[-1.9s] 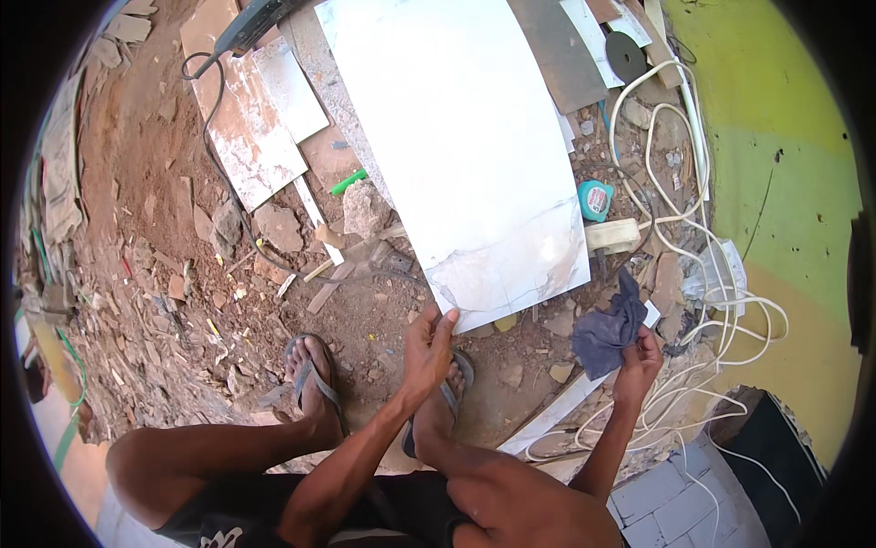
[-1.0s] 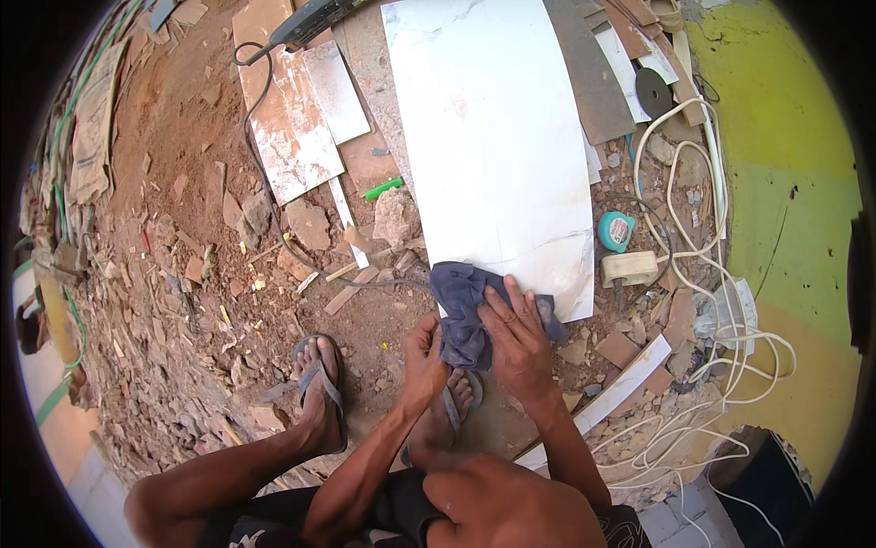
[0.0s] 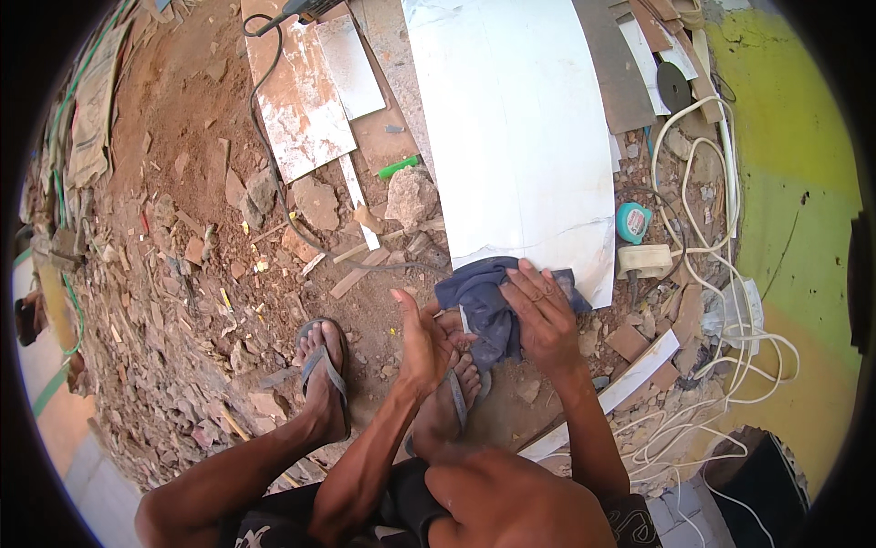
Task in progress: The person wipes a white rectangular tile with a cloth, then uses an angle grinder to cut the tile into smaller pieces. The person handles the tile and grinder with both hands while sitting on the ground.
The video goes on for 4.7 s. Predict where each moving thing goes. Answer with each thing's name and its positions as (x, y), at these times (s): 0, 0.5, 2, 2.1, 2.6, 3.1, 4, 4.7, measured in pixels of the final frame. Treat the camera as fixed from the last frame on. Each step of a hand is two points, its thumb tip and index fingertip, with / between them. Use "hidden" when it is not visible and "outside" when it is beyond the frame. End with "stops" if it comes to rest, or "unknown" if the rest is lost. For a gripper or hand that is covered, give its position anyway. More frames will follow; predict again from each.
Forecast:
large white marble-pattern tile: (520, 137) (501, 149) (497, 149) (499, 148) (492, 138) (509, 135) (519, 138) (498, 128)
dark blue cloth: (498, 304) (586, 264) (604, 240) (649, 236) (540, 128) (419, 139) (472, 88) (503, 293)
left hand: (387, 294)/(456, 302) (423, 285)/(479, 299) (486, 307)/(482, 306) (490, 309)/(487, 308) (490, 307)/(488, 301) (492, 305)/(487, 295) (474, 296)/(484, 293) (420, 277)/(460, 290)
right hand: (523, 290)/(504, 275) (608, 277)/(608, 254) (608, 268)/(612, 250) (664, 245)/(672, 231) (528, 130)/(541, 98) (407, 126)/(396, 94) (465, 105)/(462, 69) (525, 305)/(523, 275)

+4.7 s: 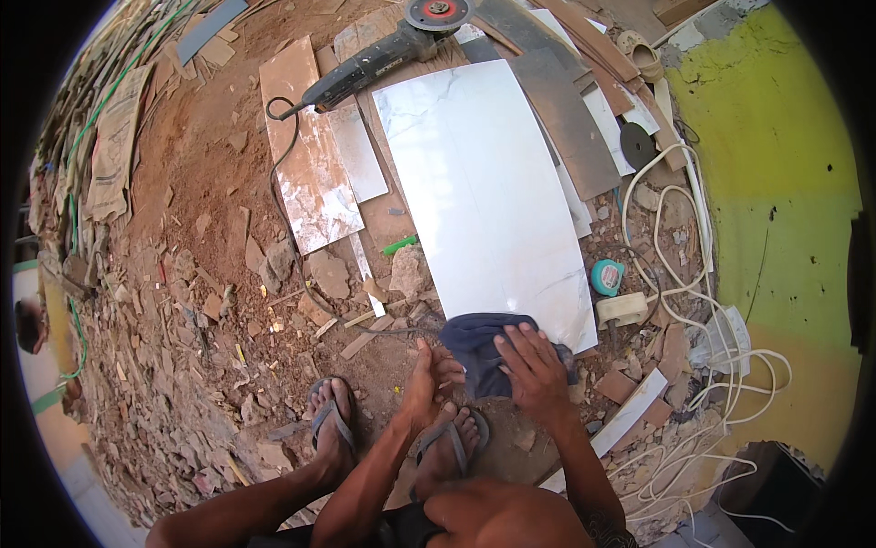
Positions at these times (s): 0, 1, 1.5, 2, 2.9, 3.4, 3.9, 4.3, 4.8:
dark blue cloth: (493, 351) (500, 110) (564, 54) (410, 134) (603, 357) (481, 287) (596, 390) (567, 362) (568, 362)
left hand: (421, 340)/(457, 351) (451, 216)/(436, 177) (441, 212)/(423, 175) (426, 217)/(403, 187) (420, 203)/(389, 184) (420, 200)/(405, 173) (522, 256)/(464, 171) (525, 258)/(462, 172) (531, 258)/(465, 173)
right hand: (513, 360)/(510, 334) (464, 91)/(480, 69) (554, 48)/(572, 42) (388, 142)/(397, 106) (593, 362)/(609, 338) (455, 293)/(472, 252) (611, 377)/(624, 364) (585, 338)/(593, 323) (588, 339)/(587, 328)

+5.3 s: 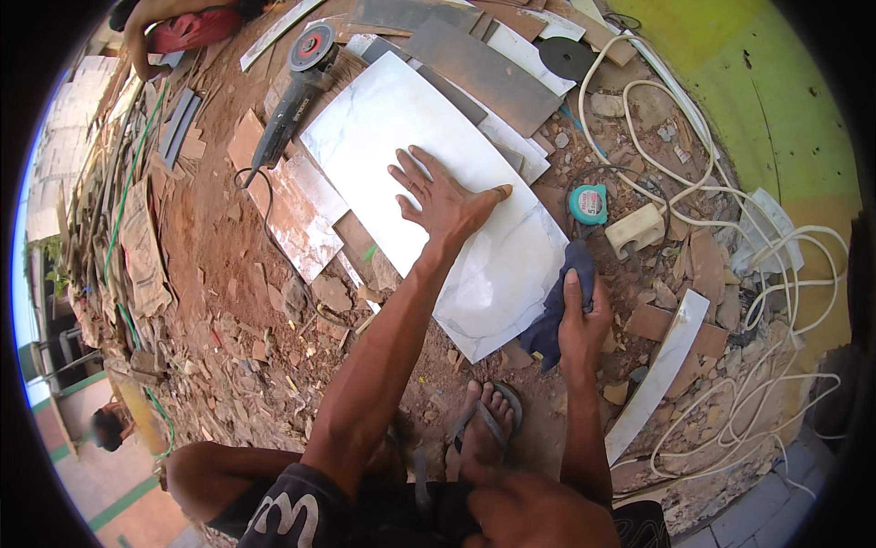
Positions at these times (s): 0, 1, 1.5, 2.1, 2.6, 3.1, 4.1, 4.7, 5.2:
large white marble-pattern tile: (441, 199) (441, 199) (441, 199) (441, 199) (441, 199) (441, 199) (439, 189) (461, 169) (440, 167)
dark blue cloth: (561, 306) (561, 306) (563, 305) (565, 306) (562, 305) (563, 307) (591, 353) stops
left hand: (505, 198)/(407, 155) (506, 190)/(407, 154) (498, 206)/(403, 168) (494, 206)/(401, 169) (504, 183)/(404, 151) (506, 189)/(414, 146) (469, 311)/(475, 313) (492, 292)/(492, 294) (409, 260)/(394, 273)
right hand: (575, 276)/(576, 266) (578, 273)/(577, 265) (581, 274)/(577, 266) (584, 272)/(576, 267) (582, 272)/(573, 267) (583, 273)/(575, 267) (593, 279)/(618, 258) (587, 256)/(594, 233) (507, 269)/(529, 235)

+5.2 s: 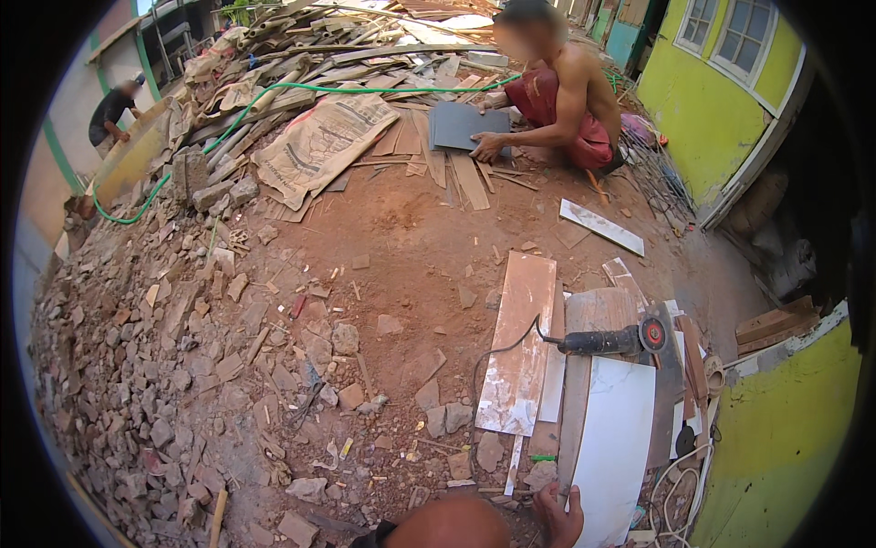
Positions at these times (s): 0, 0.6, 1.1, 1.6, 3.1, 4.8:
large white marble-pattern tile: (613, 452) (610, 449) (610, 449) (610, 449) (602, 449) (620, 406)
corded angle grinder: (612, 341) (612, 341) (611, 345) (641, 391) outside hidden
left hand: (575, 489)/(554, 485) (532, 452)/(518, 449) (483, 419)/(468, 412) (511, 395)/(498, 357) (559, 495)/(549, 503) outside
right hand: (568, 517)/(590, 507) (606, 390)/(610, 392) (595, 333)/(599, 350) (638, 380)/(634, 381) outside unknown

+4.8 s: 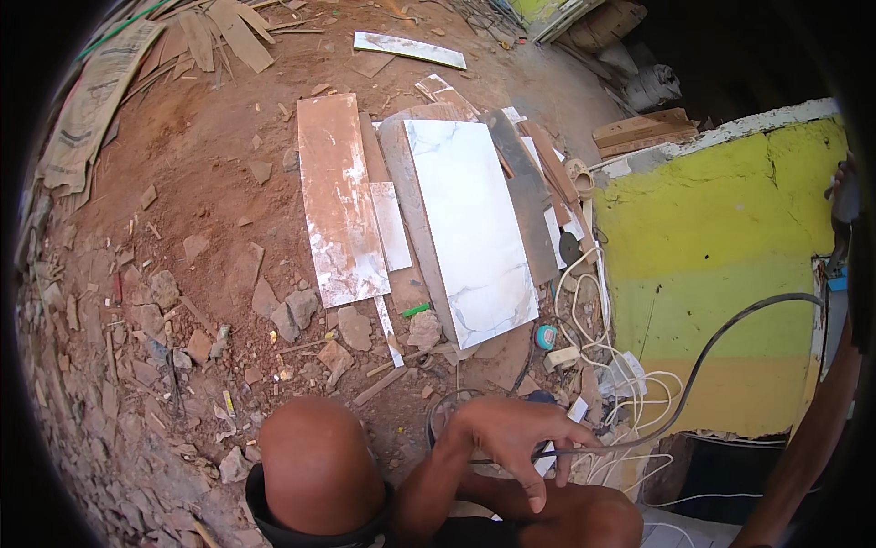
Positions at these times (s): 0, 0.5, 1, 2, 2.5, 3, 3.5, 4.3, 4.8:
large white marble-pattern tile: (472, 229) (472, 229) (464, 216) (446, 221) stops
corded angle grinder: (842, 219) (645, 162) (523, 176) (570, 206) (564, 208) (488, 163) (439, 143) (433, 137) (432, 139)
left hand: (568, 476)/(582, 456) (400, 358)/(401, 333) (449, 264)/(409, 237) (486, 305)/(483, 264) (424, 93)/(402, 75) (476, 233)/(466, 238) (435, 205)/(435, 214) (428, 129)/(430, 140) (426, 129)/(427, 142)

